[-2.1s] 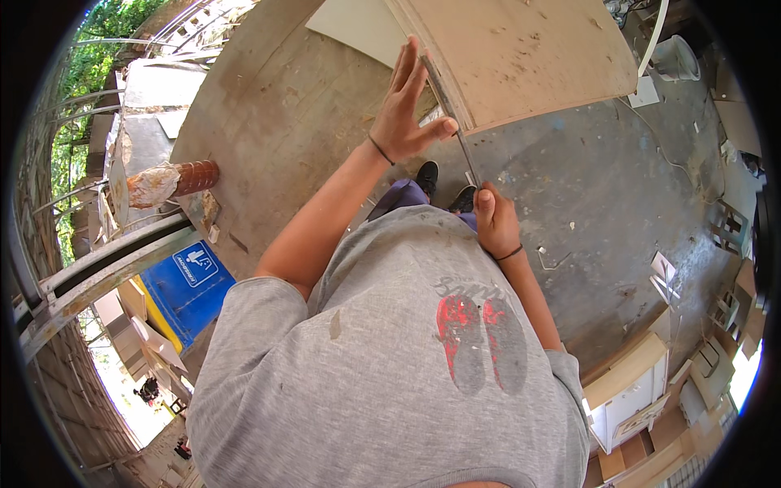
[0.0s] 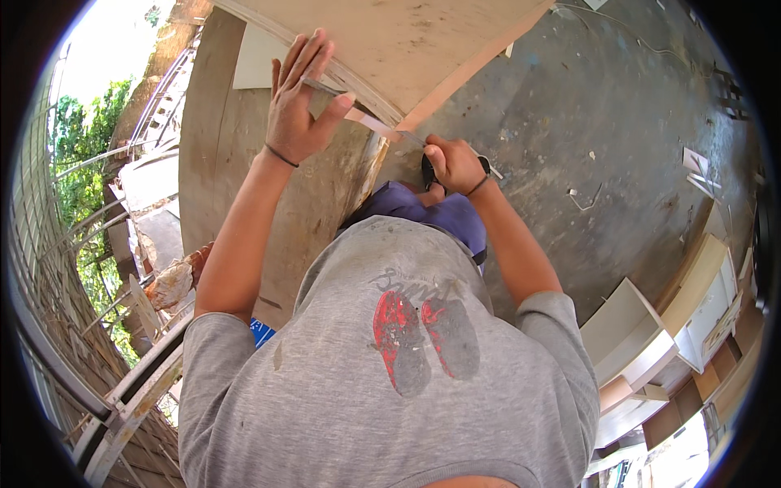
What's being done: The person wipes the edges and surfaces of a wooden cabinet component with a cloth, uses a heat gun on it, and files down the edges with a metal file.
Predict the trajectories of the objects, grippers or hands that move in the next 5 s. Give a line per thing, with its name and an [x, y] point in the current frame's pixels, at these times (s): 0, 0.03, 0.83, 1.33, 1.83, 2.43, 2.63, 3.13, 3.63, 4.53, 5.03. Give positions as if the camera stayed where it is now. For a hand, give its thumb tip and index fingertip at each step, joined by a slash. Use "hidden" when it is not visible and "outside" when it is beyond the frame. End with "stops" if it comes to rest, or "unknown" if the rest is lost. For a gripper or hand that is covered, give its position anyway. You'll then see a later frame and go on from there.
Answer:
wooden cabinet component: [403, 49] [405, 49] [390, 40] [386, 39] [427, 35] [424, 14] [424, 14] [424, 14] [422, 1] outside outside
metal file with green handle: [393, 132] [394, 132] [401, 140] [394, 133] [407, 128] [451, 161] [507, 191] [505, 155] [470, 121] [452, 116] [442, 110]
narrow wood veneer strip: [370, 122] [370, 122] [370, 122] [370, 122] [362, 114] [346, 116] [371, 112] stops
left hand: [354, 100]/[333, 44] [352, 99]/[333, 44] [351, 106]/[313, 41] [352, 102]/[316, 38] [342, 84]/[322, 39] [345, 95]/[317, 64] [418, 135]/[412, 116] [427, 134]/[427, 128] [372, 52]/[329, 15] [377, 51]/[338, 13] [376, 52]/[339, 14]
right hand: [427, 148]/[432, 157] [424, 147]/[430, 155] [424, 150]/[428, 155] [426, 151]/[429, 155] [425, 140]/[431, 148] [477, 192]/[483, 202] [517, 223]/[521, 238] [514, 194]/[519, 217] [483, 159]/[489, 181] [463, 142]/[478, 161] [452, 132]/[470, 149]

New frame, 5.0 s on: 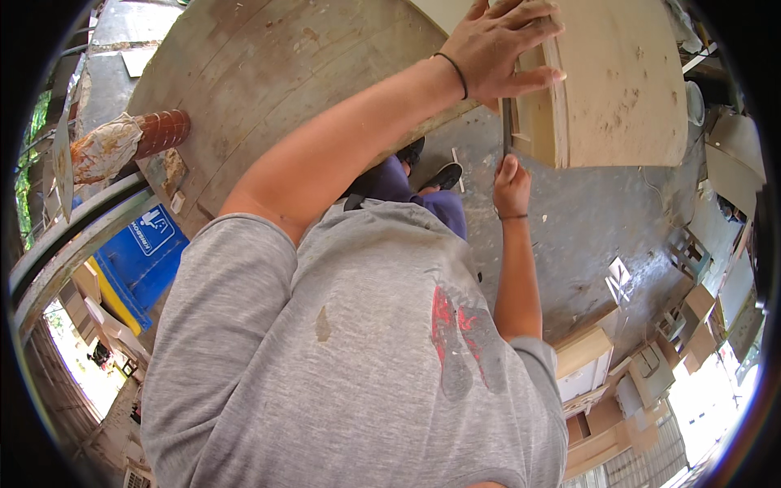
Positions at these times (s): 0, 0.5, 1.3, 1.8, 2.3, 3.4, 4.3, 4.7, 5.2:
wooden cabinet component: [610, 81] [608, 69] [609, 67] [605, 68] [583, 35] [554, 5] outside outside outside
metal file with green handle: [508, 132] [509, 138] [531, 147] [512, 129] [481, 175] [597, 149] [594, 141] [636, 128] [699, 130]
left hand: [549, 76]/[552, 20] [550, 77]/[551, 20] [557, 80]/[557, 23] [552, 75]/[552, 20] [531, 70]/[538, 25] [530, 69]/[491, 6] [525, 76]/[449, 35] [510, 66]/[435, 37] [492, 66]/[456, 55]
right hand: [510, 157]/[501, 174] [510, 161]/[500, 181] [528, 186]/[516, 205] [513, 159]/[505, 178] [480, 217]/[492, 226] [595, 136]/[577, 132] [607, 120]/[591, 104] [644, 120]/[627, 97] [691, 115]/[684, 115]

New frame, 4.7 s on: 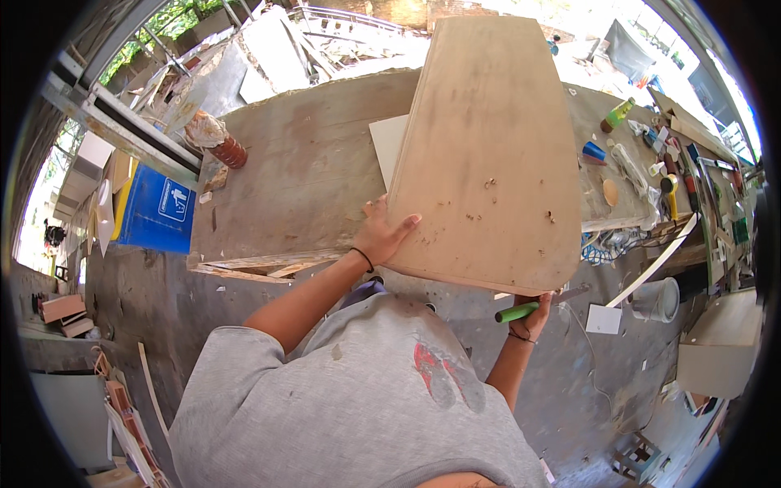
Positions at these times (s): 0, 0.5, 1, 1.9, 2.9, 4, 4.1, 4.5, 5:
wooden cabinet component: [486, 165] [476, 164] [467, 154] [445, 157] [364, 251] [471, 205] [470, 206] [469, 215] [447, 180]
metal file with green handle: [543, 301] [585, 280] [587, 241] [602, 216] [582, 193] [569, 192] stops
left hand: [415, 219]/[385, 191] [404, 217]/[397, 210] [393, 216]/[418, 222] [408, 232]/[434, 243] [419, 350]/[421, 358] [466, 307]/[455, 220] [466, 309]/[459, 220] [476, 317]/[455, 222] [459, 321]/[425, 217]
right hand: [551, 292]/[544, 274] [582, 266]/[577, 271] [540, 237]/[564, 251] [508, 255]/[539, 257] [551, 238]/[555, 241] [558, 218]/[561, 220] [557, 217]/[561, 220] [555, 217]/[561, 218] [552, 227]/[556, 217]

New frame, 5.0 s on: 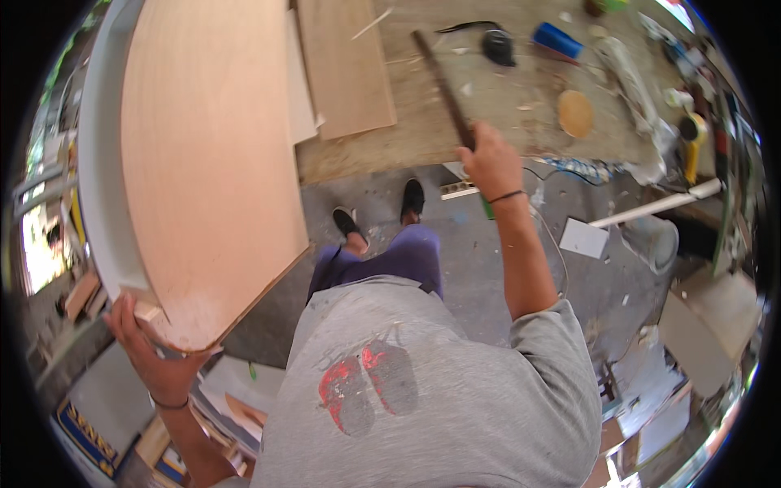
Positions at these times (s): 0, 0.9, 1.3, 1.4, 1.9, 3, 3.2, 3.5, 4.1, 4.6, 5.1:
wooden cabinet component: [201, 171] [175, 208] [143, 227] [133, 237] [143, 201] [145, 196] [136, 200] [138, 204] [138, 181] [128, 224] [139, 198]
off-white cloth rag: [628, 83] [628, 83] [671, 164] [617, 204] [370, 327] [203, 235] [221, 244] [255, 245] [201, 191] [233, 231] [237, 258]
left hand: [211, 341]/[129, 295] [229, 312]/[153, 270] [222, 311]/[147, 257] [205, 312]/[144, 256] [185, 253]/[181, 215] [165, 237]/[185, 202] [164, 244]/[180, 211] [156, 235]/[172, 208] [152, 212]/[176, 191] [136, 254]/[165, 221] [150, 236]/[171, 196]
right hand: [465, 148]/[479, 131] [639, 81]/[648, 75] [682, 166]/[700, 156] [629, 196]/[664, 180] [347, 337]/[370, 281] [176, 297]/[147, 319] [186, 305]/[173, 324] [209, 298]/[213, 314] [164, 276]/[150, 264] [182, 302]/[185, 296] [191, 318]/[197, 325]

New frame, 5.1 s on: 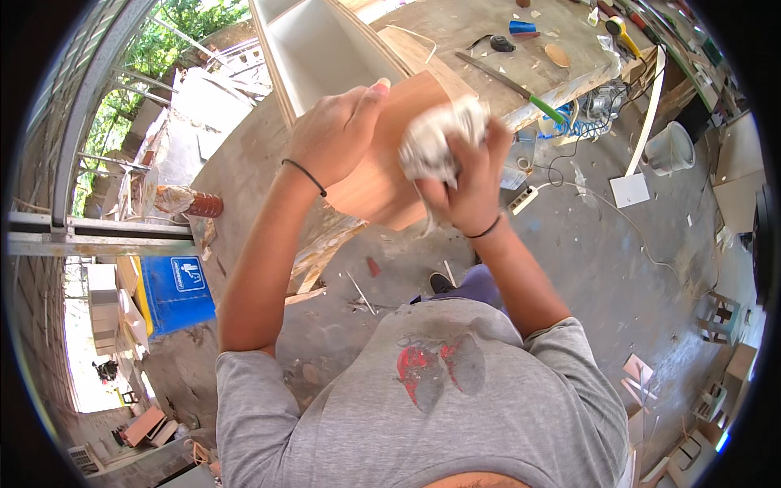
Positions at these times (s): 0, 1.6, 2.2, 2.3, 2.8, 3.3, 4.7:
wooden cabinet component: [354, 79] [403, 102] [425, 98] [425, 98] [420, 101] [417, 102] [416, 80]
off-white cloth rag: [439, 137] [531, 189] [520, 198] [521, 199] [521, 195] [521, 205] [519, 196]
left hand: [376, 89]/[365, 107] [407, 171]/[365, 115] [431, 202]/[366, 110] [435, 200]/[366, 110] [434, 204]/[365, 111] [401, 195]/[349, 136] [426, 134]/[357, 134]
right hand: [414, 170]/[447, 122] [527, 191]/[544, 171] [519, 199]/[526, 175] [520, 199]/[526, 174] [520, 196]/[527, 173] [522, 207]/[524, 184] [521, 195]/[525, 174]

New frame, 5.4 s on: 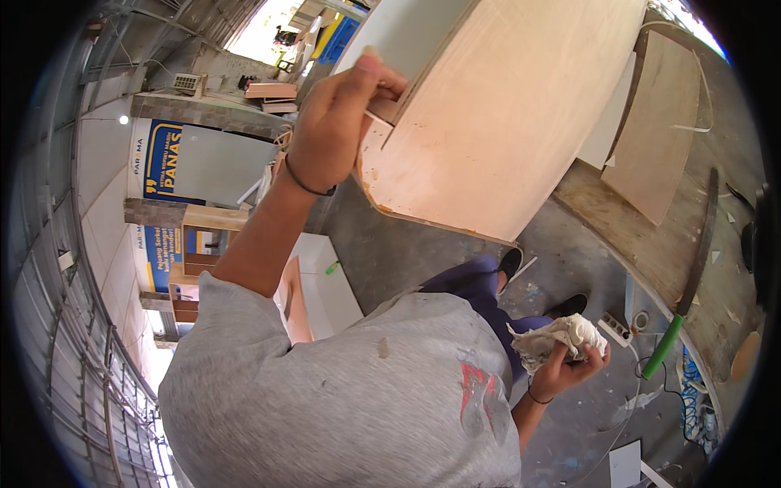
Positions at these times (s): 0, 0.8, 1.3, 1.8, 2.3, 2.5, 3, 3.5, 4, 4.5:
wooden cabinet component: [488, 110] [496, 112] [496, 126] [483, 125] [475, 148] stops
off-white cloth rag: [559, 339] [552, 314] [548, 312] [524, 308] [520, 301] stops
left hand: [370, 58]/[406, 89] [338, 65]/[382, 98] [284, 100]/[322, 55] [398, 189]/[332, 144] [396, 191]/[333, 115] [404, 189]/[333, 119] [400, 193]/[346, 127] [389, 198]/[346, 135] [377, 188]/[355, 146] [373, 191]/[347, 141]
right hand: [564, 337]/[586, 344] [560, 326]/[567, 334] [555, 321]/[563, 329] [556, 313]/[560, 319] [536, 306]/[541, 310] [536, 305]/[541, 310] [537, 305]/[541, 308] [534, 306]/[539, 310] [535, 305]/[540, 308] [537, 300]/[542, 303]

